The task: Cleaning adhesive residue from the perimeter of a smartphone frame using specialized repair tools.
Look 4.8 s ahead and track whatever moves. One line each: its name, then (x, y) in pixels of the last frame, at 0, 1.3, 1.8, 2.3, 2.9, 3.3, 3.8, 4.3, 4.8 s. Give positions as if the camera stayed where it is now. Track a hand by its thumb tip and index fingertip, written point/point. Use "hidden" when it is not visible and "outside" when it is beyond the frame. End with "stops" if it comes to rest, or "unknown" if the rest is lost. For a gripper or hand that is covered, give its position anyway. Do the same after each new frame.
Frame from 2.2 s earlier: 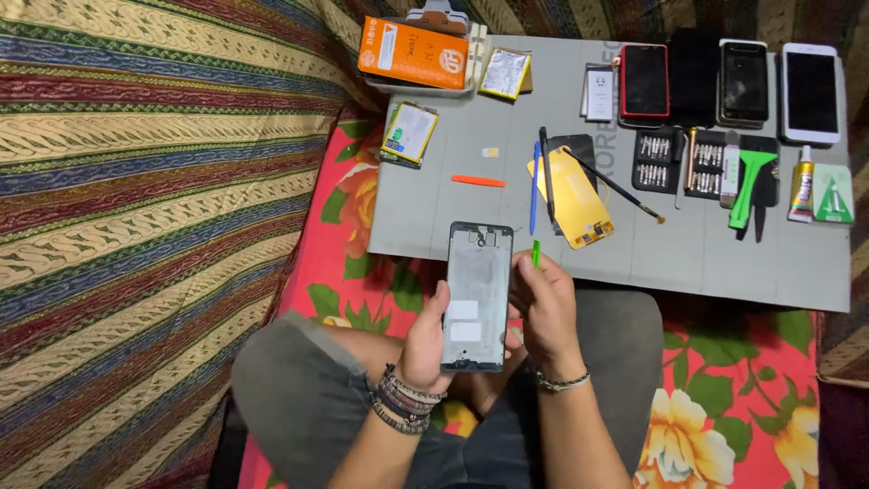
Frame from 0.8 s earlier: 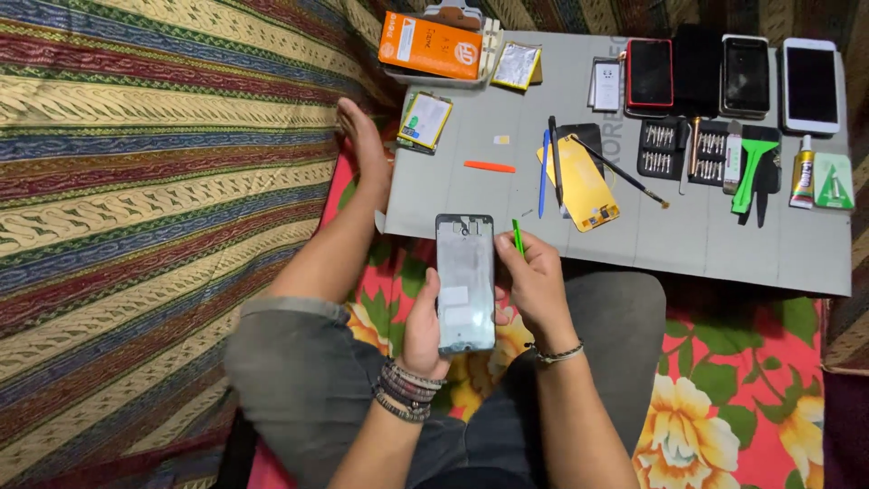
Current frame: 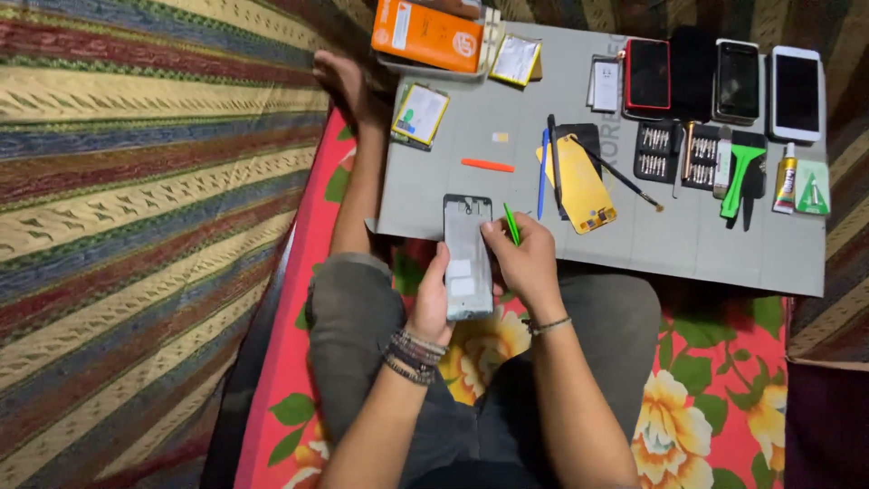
gray smartphone frame: (468, 257) (460, 200) (479, 200) (478, 204) (479, 214) (480, 221) (482, 218) (480, 206) (479, 211)
thin green pry tool: (513, 227) (498, 208) (492, 217) (495, 219) (494, 213) (508, 192) (525, 163) (507, 187) (488, 212)
orange pry tool: (487, 166) (487, 166) (487, 166) (487, 166) (487, 166) (487, 166) (500, 171) (519, 165) (512, 178)
left hand: (441, 238)/(475, 253) (447, 185)/(466, 192) (475, 180)/(471, 208) (474, 185)/(467, 161) (474, 187)/(470, 151) (478, 190)/(479, 155) (478, 186)/(481, 151) (484, 173)/(470, 137) (483, 177)/(484, 148)
right hand: (494, 225)/(494, 235) (502, 218)/(494, 196) (501, 234)/(491, 215) (497, 232)/(490, 220) (501, 225)/(499, 221) (512, 213)/(496, 201) (510, 185)/(519, 183) (541, 199)/(536, 177) (495, 227)/(491, 219)

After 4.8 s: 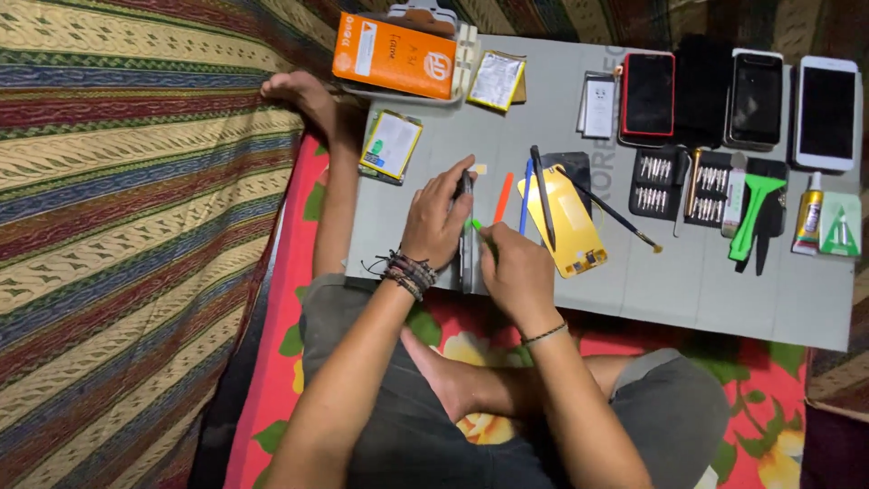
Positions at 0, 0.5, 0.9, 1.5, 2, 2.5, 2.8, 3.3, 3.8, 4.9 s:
thin green pry tool: (481, 228) (480, 230) (476, 229) (479, 217) (478, 206) (478, 218) (480, 207) (477, 211) (478, 193) (479, 187)
right hand: (488, 246)/(484, 236) (490, 251)/(488, 244) (487, 248)/(483, 240) (486, 239)/(484, 228) (487, 224)/(482, 214) (486, 236)/(483, 228) (486, 228)/(483, 216) (486, 233)/(482, 222) (486, 215)/(485, 201) (490, 208)/(487, 194)

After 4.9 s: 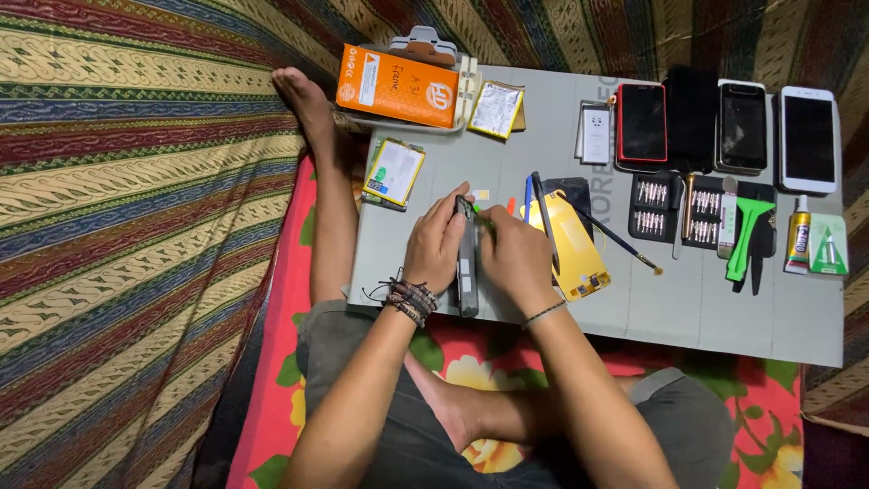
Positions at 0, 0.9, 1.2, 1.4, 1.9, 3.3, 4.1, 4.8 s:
thin green pry tool: (479, 212) (486, 221) (479, 225) (484, 225) (478, 220) (479, 231) (478, 226) (473, 234)
right hand: (490, 232)/(487, 219) (492, 233)/(486, 221) (488, 249)/(486, 235) (488, 242)/(486, 228) (490, 245)/(485, 230) (492, 254)/(484, 240) (488, 247)/(479, 235) (486, 255)/(482, 246)

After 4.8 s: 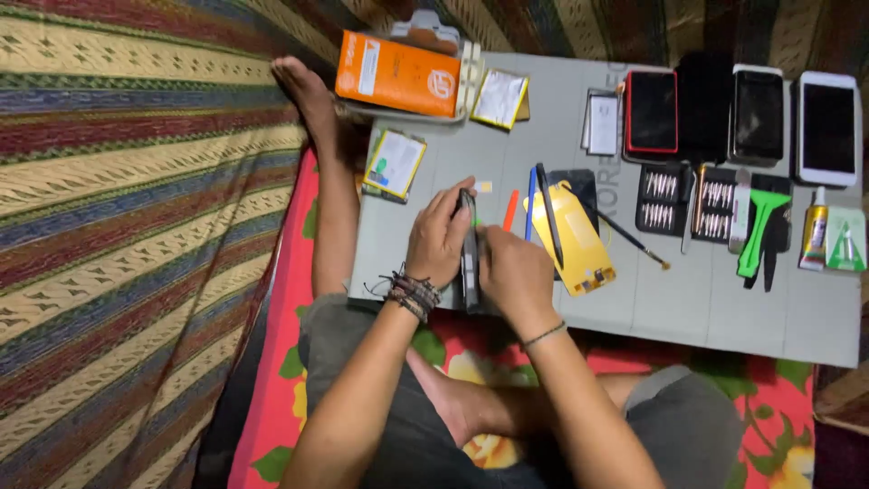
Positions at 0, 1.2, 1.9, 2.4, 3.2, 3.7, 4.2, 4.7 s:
right hand: (491, 249)/(487, 240) (490, 243)/(483, 231) (486, 239)/(480, 227) (489, 243)/(482, 228) (489, 246)/(483, 233) (492, 237)/(487, 225) (493, 241)/(488, 232) (490, 233)/(485, 219)

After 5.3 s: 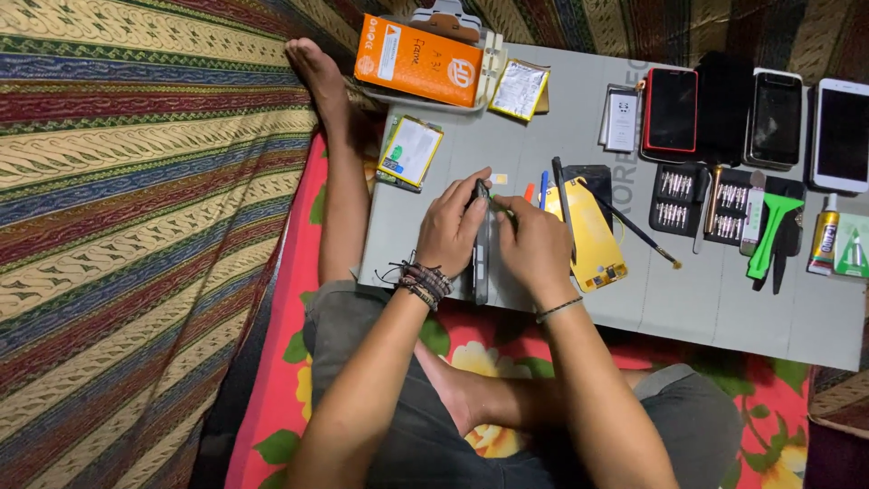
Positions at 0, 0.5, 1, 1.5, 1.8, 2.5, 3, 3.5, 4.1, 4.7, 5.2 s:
left hand: (482, 198)/(490, 169) (470, 198)/(482, 170) (440, 198)/(463, 178) (461, 197)/(463, 180) stops
right hand: (506, 219)/(501, 204) (518, 216)/(516, 202) (514, 213)/(511, 193) (520, 209)/(515, 188) (517, 218)/(508, 205) (516, 218)/(509, 201) (517, 240)/(511, 227) (514, 229)/(506, 212) (512, 230)/(506, 215) (513, 242)/(507, 226) (514, 223)/(507, 206)

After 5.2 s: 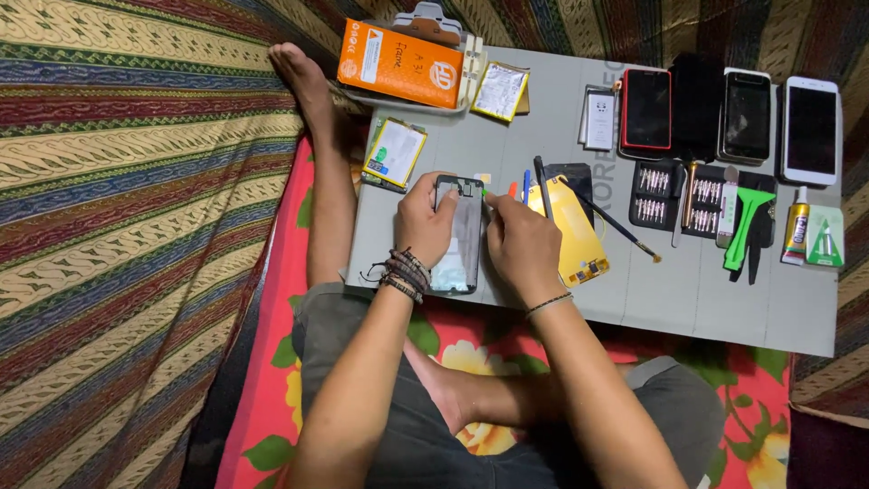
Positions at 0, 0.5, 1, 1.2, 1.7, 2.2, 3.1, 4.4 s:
gray smartphone frame: (456, 234) (459, 236) (459, 237) (458, 237) (456, 233) (458, 237) (459, 235) (446, 217)
thin green pry tool: (489, 197) (489, 201) (489, 210) (488, 211) (515, 203) (499, 200) (520, 203) (524, 212)
left hand: (448, 195)/(451, 181) (449, 197)/(452, 184) (451, 197)/(455, 184) (450, 197)/(454, 184) (446, 194)/(449, 177) (451, 200)/(456, 182) (448, 199)/(451, 180) (429, 196)/(434, 197)
right hand: (498, 219)/(491, 203) (502, 224)/(494, 208) (500, 233)/(493, 217) (500, 233)/(492, 221) (502, 206)/(502, 194) (495, 196)/(488, 207) (508, 198)/(503, 195) (513, 201)/(507, 212)

